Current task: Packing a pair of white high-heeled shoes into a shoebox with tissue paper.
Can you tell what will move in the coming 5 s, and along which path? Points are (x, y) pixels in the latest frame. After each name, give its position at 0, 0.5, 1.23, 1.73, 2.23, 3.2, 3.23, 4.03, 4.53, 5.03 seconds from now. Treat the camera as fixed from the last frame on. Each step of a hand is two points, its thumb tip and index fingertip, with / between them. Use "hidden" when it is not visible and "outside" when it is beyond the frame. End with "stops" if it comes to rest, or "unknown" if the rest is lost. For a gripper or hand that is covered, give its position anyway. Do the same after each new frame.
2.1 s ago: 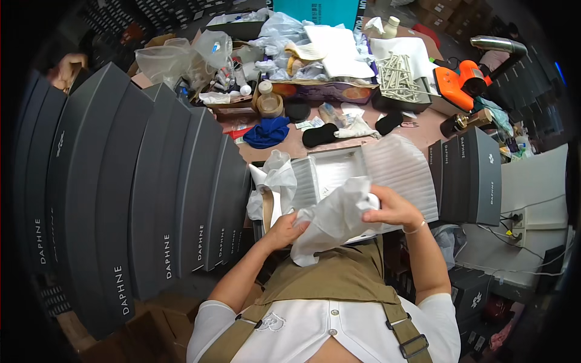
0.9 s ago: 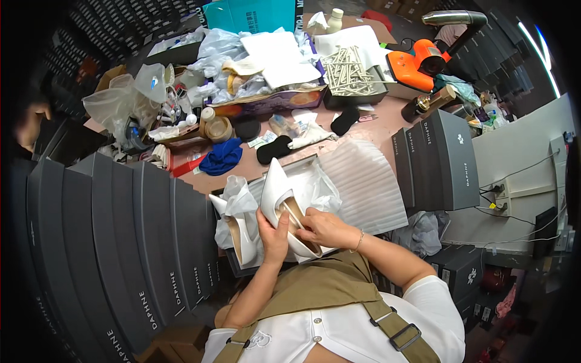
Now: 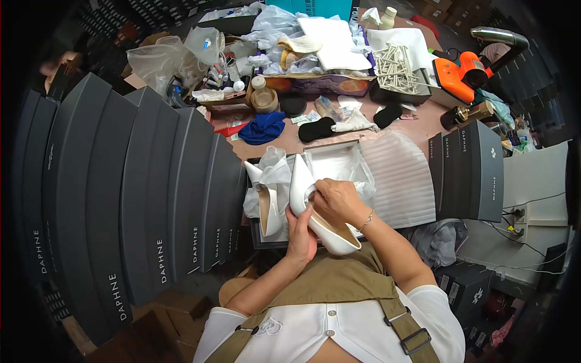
white high-heeled shoe: (316, 214) (308, 215) (321, 223) (307, 216) (312, 241) (315, 238) (315, 238) (320, 243) (316, 240) (311, 206)
crumpled tissue wad: (310, 191) (333, 186) stops
white foam toe insert: hidden (306, 196) (315, 199) (327, 165) stops
left hand: (306, 207)/(301, 196) (312, 215)/(294, 194) (297, 206)/(318, 201) (279, 203)/(303, 197) (288, 188)/(299, 188) (300, 190)/(310, 191) (302, 190)/(312, 192) (308, 195)/(315, 193) (299, 188)/(307, 187) (284, 167)/(296, 172)
right hand: (316, 195)/(322, 193) (330, 200)/(334, 190) (315, 210)/(319, 206) (318, 218)/(318, 199) (291, 226)/(295, 223) (313, 229)/(311, 214) (312, 228)/(311, 215) (313, 223)/(318, 218) (324, 231)/(316, 224) (332, 218)/(321, 213)

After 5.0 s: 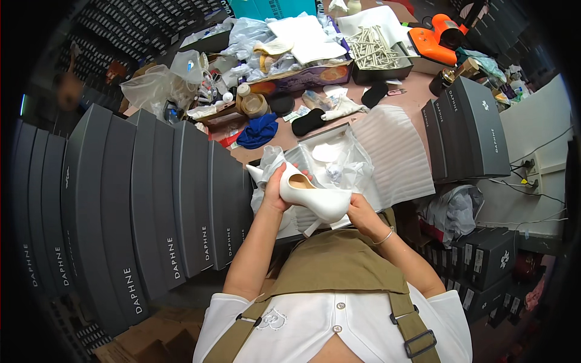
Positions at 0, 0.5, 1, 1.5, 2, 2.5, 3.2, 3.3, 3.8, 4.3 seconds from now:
white high-heeled shoe: (314, 194) (297, 196) (305, 207) (317, 225) (311, 218) (271, 205) (305, 194) (309, 193) (307, 189) (302, 206)
left hand: (282, 162)/(296, 165) (285, 164)/(303, 165) (290, 166)/(310, 165) (294, 186)/(308, 184) (280, 178)/(293, 169) (270, 167)/(286, 156) (273, 166)/(284, 160) (272, 165)/(283, 160) (272, 169)/(285, 167) (275, 169)/(288, 162)
right hand: (335, 200)/(324, 198) (340, 201)/(328, 198) (310, 205)/(301, 195) (301, 207)/(305, 203) (322, 214)/(312, 212) (313, 230)/(305, 226) (346, 196)/(322, 194) (350, 196)/(323, 193) (342, 196)/(319, 195) (333, 204)/(322, 202)

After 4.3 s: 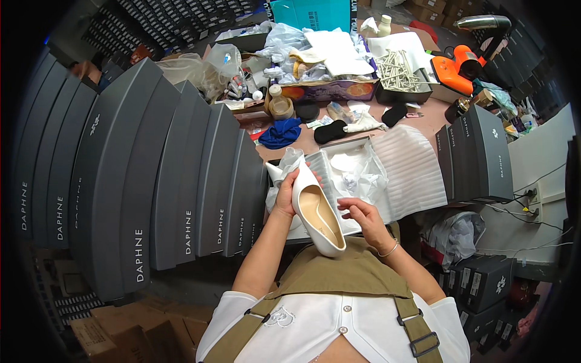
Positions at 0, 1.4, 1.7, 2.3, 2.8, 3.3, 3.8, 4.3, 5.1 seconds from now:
white high-heeled shoe: (317, 209) (332, 208) (330, 211) (336, 208) (330, 219) (324, 216) (335, 214) (334, 227) (330, 217)
crumpled tissue wad: (349, 181) (349, 181) (349, 181) (349, 181) (349, 181) (349, 181) (349, 181) (349, 181) (326, 203)
white foam toe insert: (343, 162) (343, 162) (339, 170) (338, 197) (321, 204) (320, 201) hidden hidden hidden
white foam toe insert: hidden hidden hidden hidden hidden (345, 163) (335, 202) (322, 209) (322, 198)
left hand: (296, 169)/(308, 164) (315, 195)/(330, 194) (313, 200)/(327, 199) (322, 198)/(330, 193) (316, 209)/(326, 206) (314, 208)/(326, 207) (326, 204)/(329, 197) (325, 213)/(325, 205) (319, 206)/(319, 200)
right hand: (351, 207)/(339, 204) (351, 161)/(353, 152) (343, 169)/(346, 157) (347, 214)/(345, 206) (329, 197)/(330, 194) (350, 159)/(346, 153) (343, 203)/(342, 188) (320, 204)/(315, 170) (329, 216)/(329, 206)

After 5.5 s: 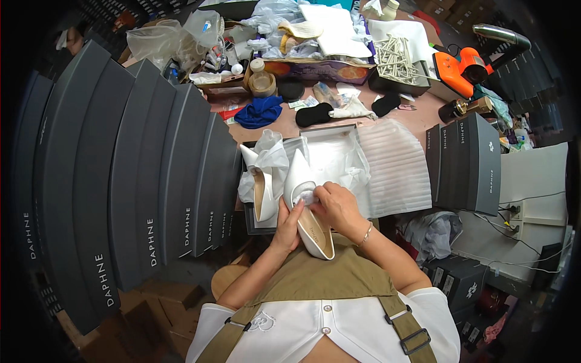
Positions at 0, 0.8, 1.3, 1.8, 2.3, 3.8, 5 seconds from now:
white high-heeled shoe: (308, 211) (318, 212) (317, 211) (315, 210) (316, 210) (316, 204) (302, 248)
white foam toe insert: (302, 189) (322, 194) (318, 193) (318, 192) (318, 192) (318, 191) (316, 241)
white cleaning cloth: (352, 110) (352, 110) (352, 110) (352, 110) (352, 110) (355, 110) (335, 201)
left hand: (300, 200)/(298, 191) (322, 177)/(314, 173) (303, 188)/(309, 173) (311, 183)/(306, 171) (311, 183)/(307, 170) (322, 173)/(330, 167) (319, 190)/(325, 193)
right hand: (314, 204)/(319, 197) (320, 198)/(323, 171) (316, 198)/(320, 174) (314, 197)/(319, 172) (314, 197)/(320, 173) (336, 125)/(335, 117) (347, 184)/(346, 177)

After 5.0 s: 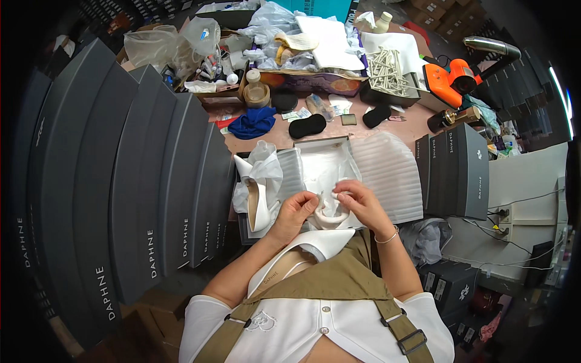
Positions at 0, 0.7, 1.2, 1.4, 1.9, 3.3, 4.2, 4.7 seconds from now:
white high-heeled shoe: (298, 257) (288, 264) (285, 269) (289, 267) (289, 265) stops
white foam toe insert: (311, 250) (299, 254) (298, 255) (307, 254) stops
white cleaning cloth: (330, 211) (352, 220) (336, 247) (350, 224) (308, 219) (318, 211) (307, 213) (309, 204)
left hand: (314, 200)/(319, 203) (305, 222)/(320, 221) (303, 257)/(310, 235) (309, 249)/(309, 229) (306, 220)/(311, 208) (285, 203)/(293, 206) (291, 216)/(294, 208) (304, 216)/(297, 197)
right hand: (341, 194)/(339, 187) (365, 199)/(366, 202) (341, 235)/(340, 230) (371, 199)/(366, 197) (324, 235)/(328, 229) (366, 196)/(360, 207) (321, 207)/(321, 198) (325, 202)/(316, 191)

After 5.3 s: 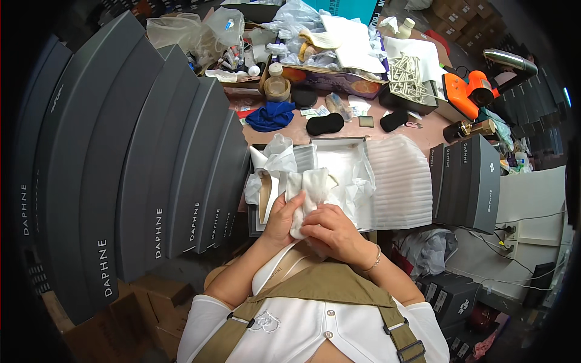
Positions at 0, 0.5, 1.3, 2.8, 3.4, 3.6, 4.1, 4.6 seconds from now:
white high-heeled shoe: (290, 259) (290, 259) (290, 259) (290, 259) (301, 257) (302, 255) (301, 241) (289, 215)
white foam toe insert: (317, 246) (317, 246) (317, 246) (317, 246) (318, 244) (320, 243) (315, 233) (303, 211)
white cleaning cloth: (309, 195) (309, 201) (333, 188) (330, 201) (354, 232) (360, 223) (342, 211) (323, 153)
left hand: (295, 188)/(310, 183) (280, 186)/(297, 180) (317, 202)/(311, 181) (315, 210)/(313, 207) (315, 253)/(330, 226) (316, 252)/(330, 224) (312, 242)/(323, 212) (298, 212)/(309, 184)
right hand: (311, 238)/(303, 231) (345, 185)/(343, 175) (346, 186)/(339, 177) (345, 188)/(345, 191) (353, 224)/(355, 218) (338, 236)/(341, 229) (346, 214)/(343, 203) (326, 144)/(322, 145)

